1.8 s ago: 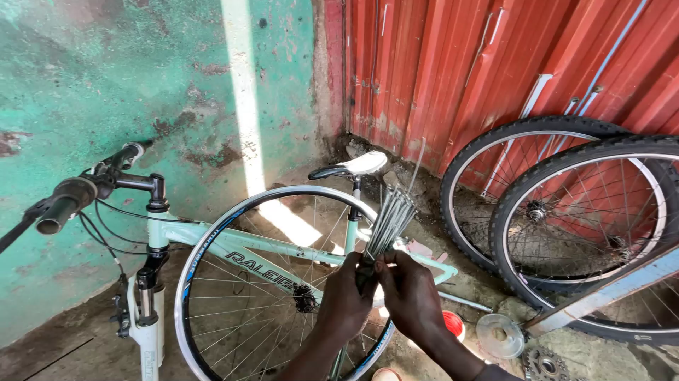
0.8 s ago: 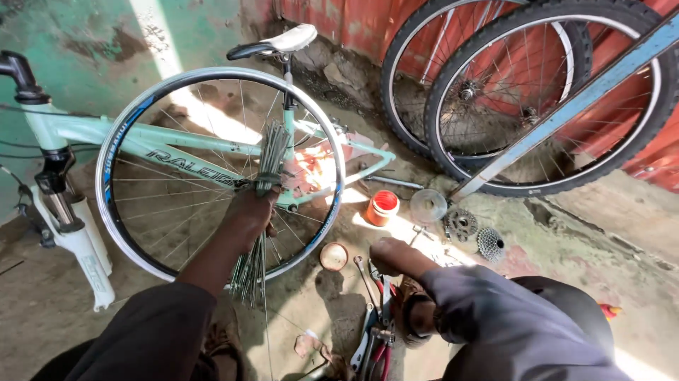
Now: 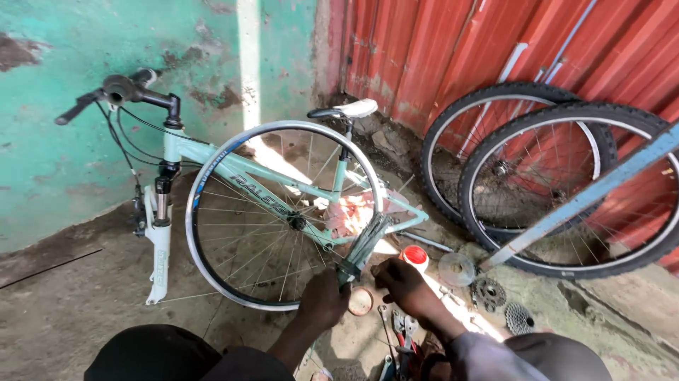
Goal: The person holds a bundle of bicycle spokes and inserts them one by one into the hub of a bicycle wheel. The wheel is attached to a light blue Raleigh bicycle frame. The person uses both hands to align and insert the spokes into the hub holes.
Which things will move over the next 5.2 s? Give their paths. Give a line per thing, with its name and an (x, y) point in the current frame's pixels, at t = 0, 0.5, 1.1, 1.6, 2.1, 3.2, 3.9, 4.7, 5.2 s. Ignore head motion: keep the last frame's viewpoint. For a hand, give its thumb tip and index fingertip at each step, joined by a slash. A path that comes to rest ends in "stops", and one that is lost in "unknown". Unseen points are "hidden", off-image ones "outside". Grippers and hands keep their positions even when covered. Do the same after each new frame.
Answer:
bundle of metal spokes: (342, 277) (337, 301) (353, 304) (348, 305) (343, 313) (347, 310) (339, 309) (338, 315) (319, 316)
dark rubber strap: (348, 271) (341, 295) (358, 301) (350, 299) (346, 309) (350, 306) (342, 303) (344, 305) (346, 292)
left hand: (348, 285)/(338, 282) (345, 308)/(332, 279) (351, 317)/(347, 288) (354, 319)/(346, 309) (349, 328)/(335, 312) (348, 327)/(344, 310) (345, 329)/(328, 326) (349, 326)/(336, 322) (318, 328)/(305, 342)
right hand: (378, 271)/(378, 278) (385, 272)/(365, 270) (352, 289)/(363, 311) (361, 291)/(364, 309) (354, 325)/(371, 294) (339, 306)/(347, 324) (344, 287)/(359, 308) (343, 334)/(357, 291) (390, 290)/(392, 302)

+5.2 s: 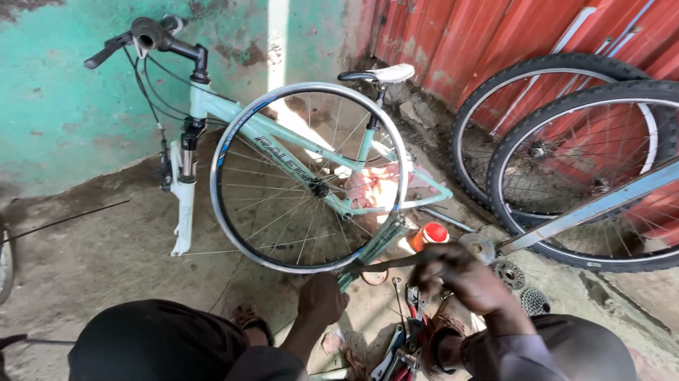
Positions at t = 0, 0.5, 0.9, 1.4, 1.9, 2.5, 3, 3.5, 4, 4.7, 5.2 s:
bundle of metal spokes: (339, 284) (356, 297) (351, 275) (351, 307) (359, 283) (351, 303) (357, 288) (386, 266) (396, 249) (316, 222) (273, 177)
dark rubber strap: (380, 266) (378, 278) (368, 275) (379, 259) (372, 277) (371, 270) (333, 277) stops
left hand: (338, 295)/(325, 306) (363, 309)/(342, 311) (356, 289)/(344, 269) (344, 319)/(342, 319) (361, 294)/(359, 289) (347, 317)/(349, 317) (358, 303)/(356, 306) (397, 303)/(398, 282) (385, 266)/(371, 290) (318, 190)/(316, 205) (267, 148)/(264, 168)
right hand: (425, 268)/(426, 281) (394, 265)/(413, 290) (373, 294)/(383, 304) (417, 236)/(392, 236) (362, 294)/(367, 289) (392, 239)/(372, 235) (371, 298)/(367, 281) (369, 258)/(370, 274) (381, 245)/(384, 256) (407, 265)/(406, 236) (422, 261)/(431, 199)

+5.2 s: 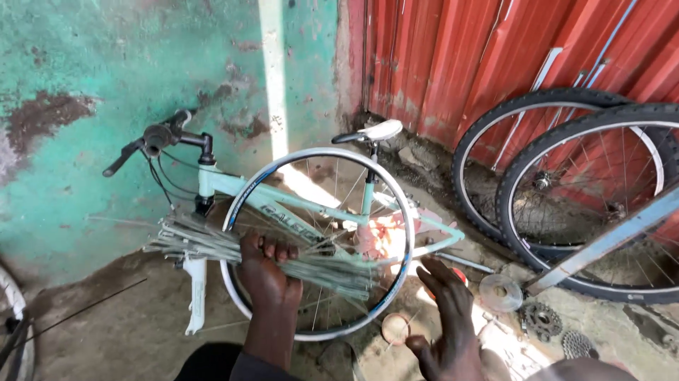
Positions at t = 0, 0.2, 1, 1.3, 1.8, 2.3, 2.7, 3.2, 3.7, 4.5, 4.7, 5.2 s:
bundle of metal spokes: (267, 259) (276, 266) (223, 228) (216, 224) (227, 222) (269, 231) (286, 232) (273, 238) (282, 222) (288, 229) (286, 235) (284, 230)
dark rubber strap: (337, 355) (337, 355) (337, 355) (337, 355) (337, 355) (337, 355) (337, 355) (337, 355) (337, 355) (353, 322) (354, 356) (316, 301)
single metal spoke: hidden hidden hidden hidden (332, 339) (352, 342) (352, 339) outside (408, 337) hidden hidden hidden
left hand: (260, 233)/(258, 252) (266, 231)/(266, 256) (237, 208)/(226, 221) (227, 199)/(220, 222) (241, 202)/(230, 209) (288, 217)/(286, 225) (304, 215)/(301, 233) (292, 215)/(283, 235) (301, 207)/(294, 222) (310, 215)/(306, 228) (308, 218)/(301, 233) (306, 209)/(307, 224)
right hand: (413, 343)/(418, 270) (429, 279)/(420, 258) (367, 343)/(366, 348) (342, 354)/(357, 347) (346, 340)/(345, 343) (351, 361)/(349, 357) (355, 334)/(353, 332) outside (403, 340)/(400, 351) outside outside outside

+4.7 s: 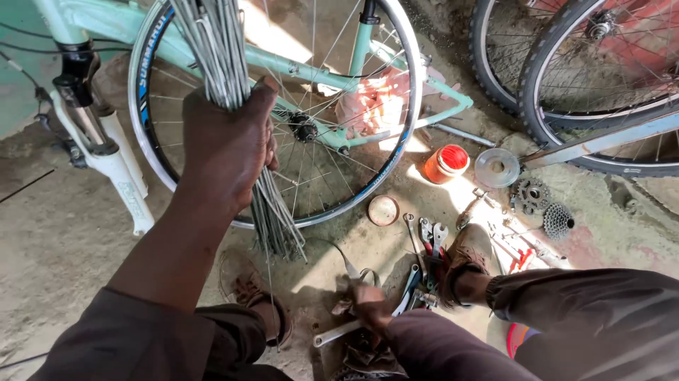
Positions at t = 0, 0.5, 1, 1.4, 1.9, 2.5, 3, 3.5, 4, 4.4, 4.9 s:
bundle of metal spokes: (239, 127) (234, 116) (227, 106) (236, 101) (253, 99) (240, 108) (244, 137) (263, 145) (236, 86) (231, 53) (244, 58)
dark rubber strap: (352, 271) (335, 290) hidden hidden hidden hidden hidden hidden hidden hidden hidden
single metal spoke: hidden hidden hidden hidden (363, 269) (445, 231) (466, 235) (488, 238) (442, 60) (357, 106) (339, 100)
left hand: (278, 89)/(268, 123) (273, 69)/(278, 103) (258, 64)/(255, 114) (272, 67)/(264, 117) (247, 22)/(253, 76) (210, 19)/(233, 83) (241, 48)/(265, 68) (285, 65)/(309, 91) (265, 38)/(274, 82) (262, 17)/(263, 56) (277, 26)/(276, 62)
right hand: (359, 292)/(356, 295) (341, 276)/(344, 301) (358, 277)/(364, 271) (372, 272)/(371, 265) (379, 234)/(347, 257) (457, 240)/(454, 259) (520, 241)/(510, 271) (500, 225)/(485, 261) (395, 132)/(387, 125) (337, 118)/(341, 118) (317, 105)/(322, 108)

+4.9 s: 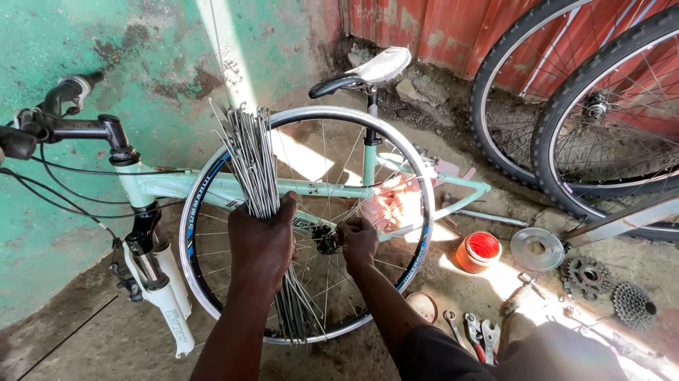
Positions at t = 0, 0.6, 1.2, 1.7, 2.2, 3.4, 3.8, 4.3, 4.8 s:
bundle of metal spokes: (267, 224) (270, 230) (270, 226) (296, 238) (319, 241) (366, 295) (377, 255) (371, 257) (394, 274)
single metal spoke: (359, 214) (364, 202) (320, 230) (367, 247) (383, 261) hidden hidden hidden (421, 209)
left hand: (292, 195)/(293, 222) (301, 199)/(298, 235) (256, 163)/(281, 175) (309, 202)/(312, 214) (292, 190)/(335, 202) (371, 241)/(382, 269) (386, 223)/(400, 226) (382, 214)/(391, 246) (413, 244)/(418, 265)
right hand: (340, 221)/(344, 223) (335, 225)/(339, 226) (350, 215)/(332, 213) (387, 261)/(387, 251) (416, 256)/(406, 241) (395, 354)/(349, 360) (380, 326)/(384, 321) (384, 333)/(361, 307) (448, 196)/(438, 200)

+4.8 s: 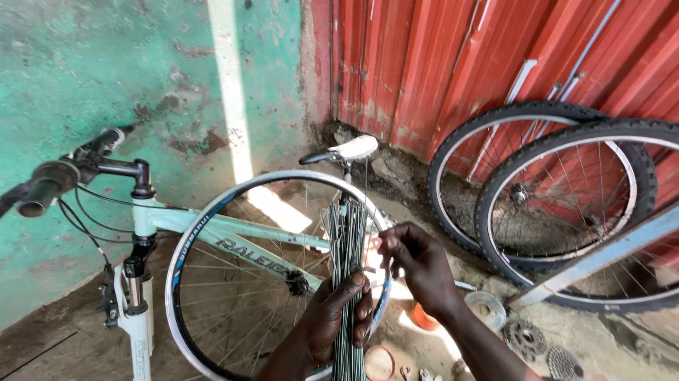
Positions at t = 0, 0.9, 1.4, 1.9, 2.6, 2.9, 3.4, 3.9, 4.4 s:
bundle of metal spokes: (348, 296) (361, 324) (360, 321) (360, 322) (353, 311) (353, 311) (357, 307) (357, 309) (360, 324)
single metal spoke: (369, 249) (386, 279) (387, 276) (385, 291) (405, 286) (392, 283) (373, 270) (374, 272) (388, 275)
left hand: (363, 274)/(366, 291) (375, 276)/(379, 293) (372, 276)/(380, 288) (372, 276)/(380, 290) (365, 279)/(374, 291) (369, 284)/(386, 301) (374, 287)/(383, 290) (374, 284)/(379, 293) (375, 281)/(380, 289)
right hand: (385, 240)/(381, 244) (390, 229)/(389, 237) (390, 224)/(392, 233) (390, 226)/(386, 234) (383, 234)/(376, 242) (377, 238)/(374, 244) (372, 246)/(376, 220) (378, 238)/(375, 226) (393, 223)/(397, 220)

